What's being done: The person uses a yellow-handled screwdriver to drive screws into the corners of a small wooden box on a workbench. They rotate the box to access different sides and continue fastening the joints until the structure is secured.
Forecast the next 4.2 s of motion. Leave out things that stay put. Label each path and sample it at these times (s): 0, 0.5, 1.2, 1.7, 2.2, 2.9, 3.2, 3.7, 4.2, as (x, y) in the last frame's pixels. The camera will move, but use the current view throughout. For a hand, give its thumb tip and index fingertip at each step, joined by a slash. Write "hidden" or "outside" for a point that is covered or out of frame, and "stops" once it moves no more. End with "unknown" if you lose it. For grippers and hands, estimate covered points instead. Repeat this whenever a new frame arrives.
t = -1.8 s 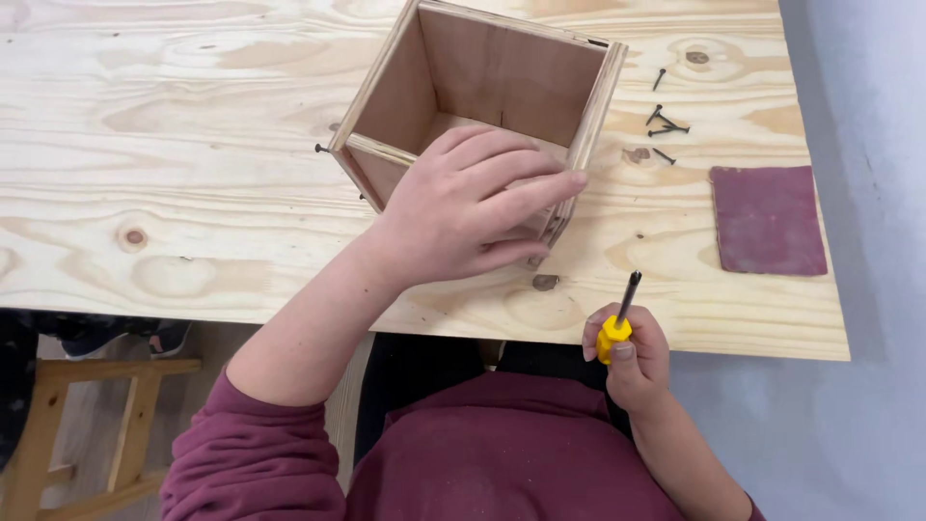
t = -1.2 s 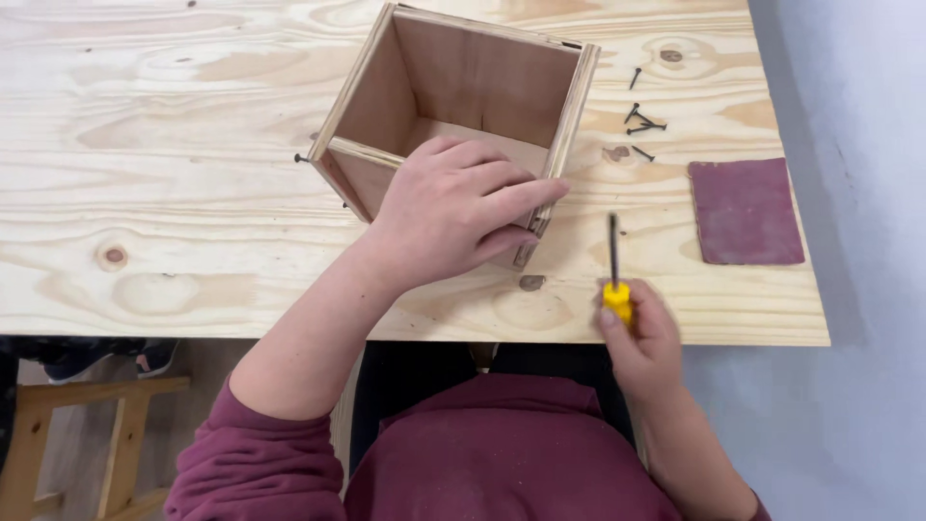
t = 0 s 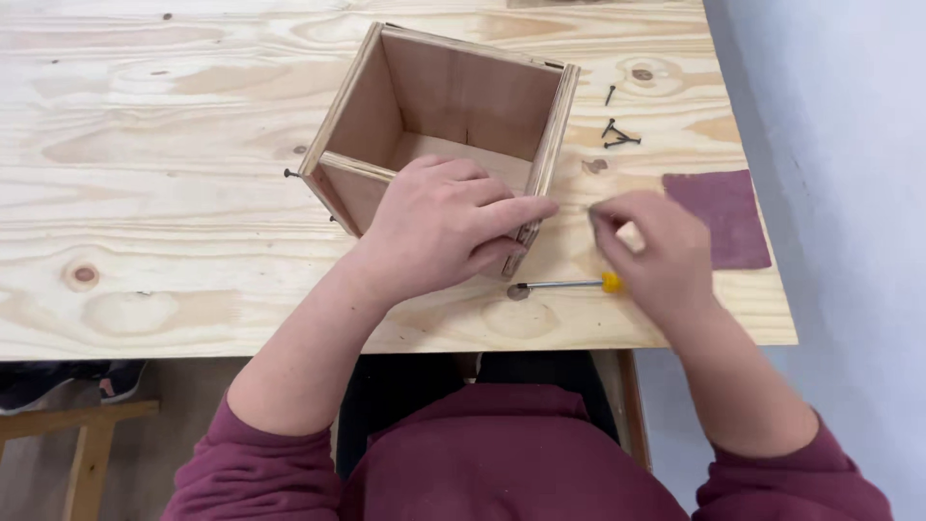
yellow-handled screwdriver: (600, 282) (600, 282) (600, 282) (664, 275) (674, 278) (685, 271) (681, 274) (690, 271) (686, 260)
black screw: (590, 211) (550, 234) stops
right hand: (603, 215)/(596, 215) (565, 233)/(564, 239) (583, 241)/(599, 199) (668, 295)/(679, 271) (688, 285)/(698, 267) (732, 276)/(729, 268) (723, 308)/(736, 265) (787, 298)/(816, 258) (799, 290)/(802, 250)

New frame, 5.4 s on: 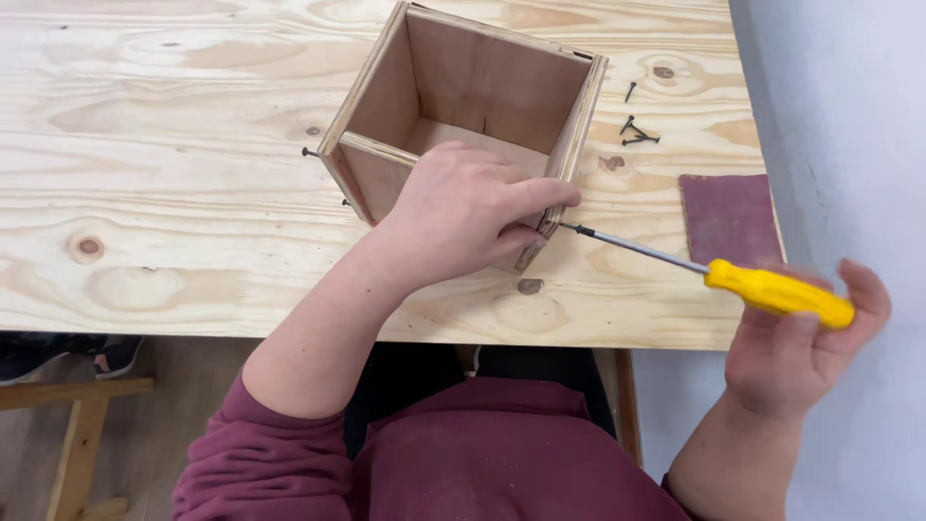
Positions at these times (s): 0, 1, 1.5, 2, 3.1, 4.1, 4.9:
yellow-handled screwdriver: (712, 272) (710, 270) (710, 275) (704, 268) (704, 263) (690, 252) (688, 254)
black screw: (569, 226) (566, 225) (564, 226) (564, 227) (561, 226) (552, 214) (555, 212)
left hand: (538, 233)/(561, 200) (535, 232)/(561, 200) (535, 235)/(561, 200) (532, 233)/(561, 199) (526, 228)/(562, 198) (517, 218)/(556, 190) (524, 218)/(557, 188)
right hand: (811, 315)/(843, 272) (820, 315)/(839, 276) (817, 324)/(836, 283) (805, 290)/(815, 272) (714, 284)/(730, 262) (683, 278)/(698, 260) (695, 273)/(720, 254)

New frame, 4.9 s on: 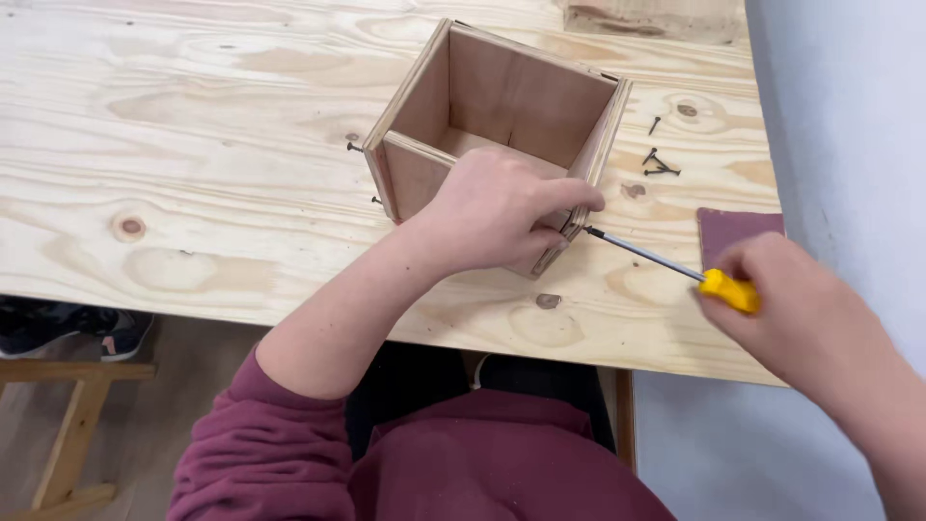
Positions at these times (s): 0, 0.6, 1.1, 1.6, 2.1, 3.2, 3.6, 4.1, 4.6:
yellow-handled screwdriver: (705, 279) (705, 279) (692, 284) (699, 273) (670, 298) (687, 287) (687, 282) (701, 272) (708, 273)
left hand: (553, 231)/(588, 205) (549, 225)/(588, 205) (545, 226)/(587, 205) (545, 226)/(582, 209) (546, 228)/(581, 206) (545, 223)/(585, 201) (545, 225)/(584, 203) (545, 228)/(580, 208) (538, 218)/(581, 207)
right hand: (710, 297)/(735, 282) (712, 298)/(736, 269) (676, 305)/(710, 288) (684, 293)/(699, 298) (668, 333)/(667, 302) (709, 286)/(712, 281) (707, 282)/(707, 276) (708, 294)/(715, 290) (715, 274)/(732, 261)

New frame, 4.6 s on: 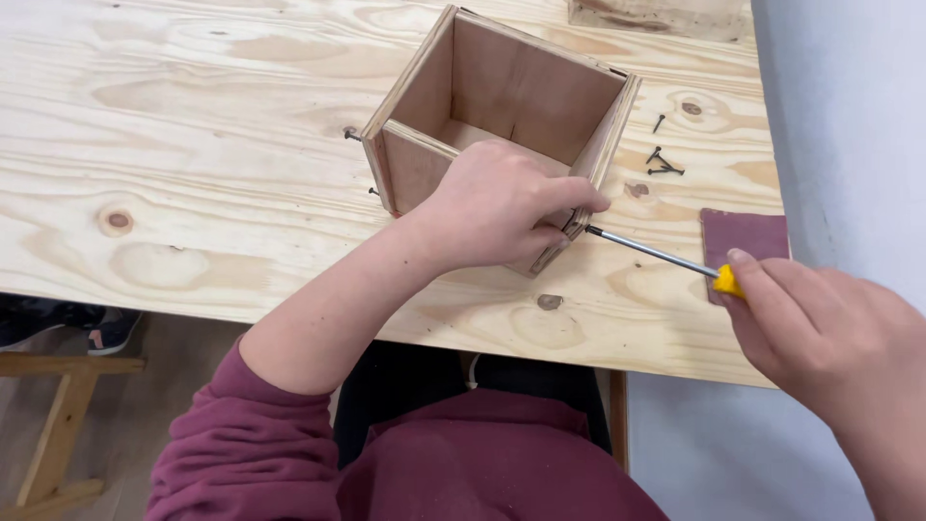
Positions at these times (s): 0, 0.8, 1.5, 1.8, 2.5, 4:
open plywood box: (499, 136) (500, 141) (501, 148) (495, 150) (519, 125) (516, 144)
yellow-handled screwdriver: (718, 276) (691, 286) (735, 314) (746, 331) (735, 314) (730, 294)
left hand: (545, 218)/(589, 207) (555, 220)/(594, 206) (378, 69)/(448, 75) (369, 88)/(408, 102) (516, 205)/(490, 161) (616, 193)/(598, 170)
right hand: (725, 279)/(743, 265) (683, 306)/(700, 283) (714, 337)/(707, 337) (736, 354)/(715, 312) (733, 354)/(735, 315) (731, 333)/(756, 308)

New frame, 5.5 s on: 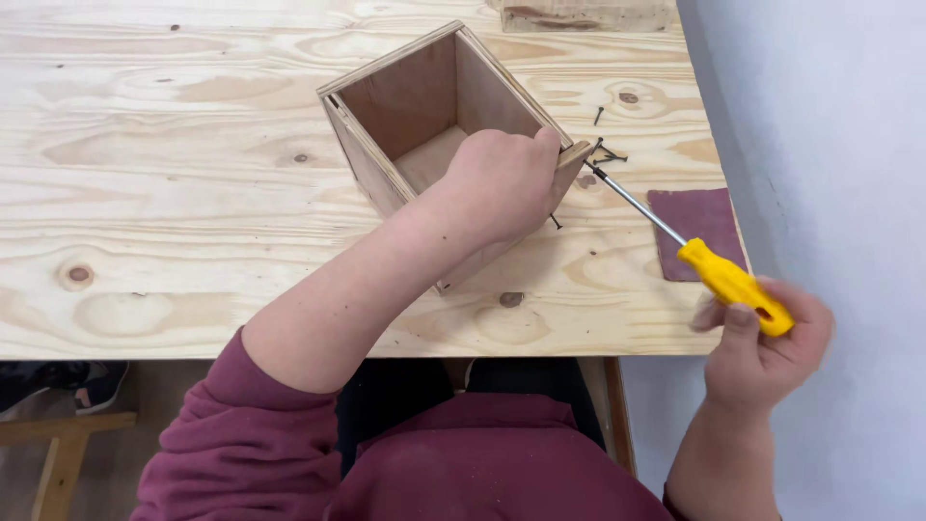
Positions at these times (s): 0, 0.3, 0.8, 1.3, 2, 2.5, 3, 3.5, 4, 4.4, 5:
yellow-handled screwdriver: (689, 249) (686, 251) (682, 252) (678, 251) (665, 259) (673, 252) (666, 253) (665, 250) (661, 254) (663, 252) (651, 254)
left hand: (559, 176)/(533, 164) (538, 184)/(533, 165) (548, 181)/(533, 164) (545, 182)/(531, 167) (534, 183)/(532, 173) stops
right hand: (744, 297)/(773, 287) (741, 301)/(778, 280) (742, 313)/(783, 296) (719, 308)/(758, 285) (684, 315)/(728, 297) (723, 311)/(749, 300) (709, 297)/(744, 286) (716, 300)/(716, 281) (695, 313)/(724, 291) (687, 313)/(740, 290) (664, 296)/(690, 278)

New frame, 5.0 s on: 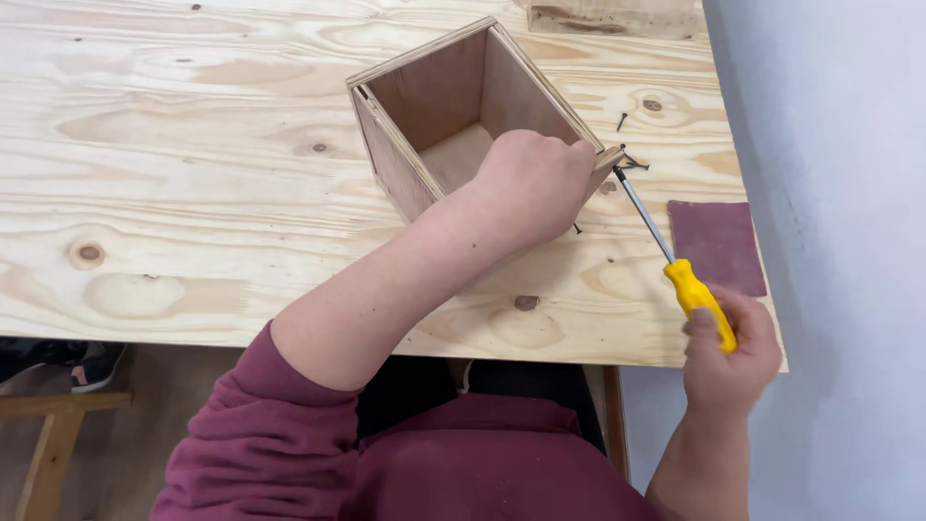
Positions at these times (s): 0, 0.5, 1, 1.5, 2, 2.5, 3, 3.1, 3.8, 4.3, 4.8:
yellow-handled screwdriver: (676, 266) (672, 269) (658, 311) (641, 305) (637, 305) stops
left hand: (559, 187)/(563, 177) (561, 186)/(563, 179) (585, 181)/(563, 178) (585, 184)/(562, 178) (581, 184)/(565, 178) (586, 180)/(564, 177) (566, 184)/(563, 179) (564, 183)/(563, 179) (564, 186)/(565, 178) (558, 182)/(564, 179) (579, 185)/(562, 177)
right hand: (687, 309)/(715, 293) (683, 316)/(714, 297) (695, 343)/(692, 326) (672, 336)/(673, 321) (649, 346)/(684, 327) (638, 354)/(676, 336) (645, 344)/(672, 334) (651, 337)/(666, 330) (637, 344)/(674, 328) (638, 337)/(666, 329) (637, 337)/(661, 323)

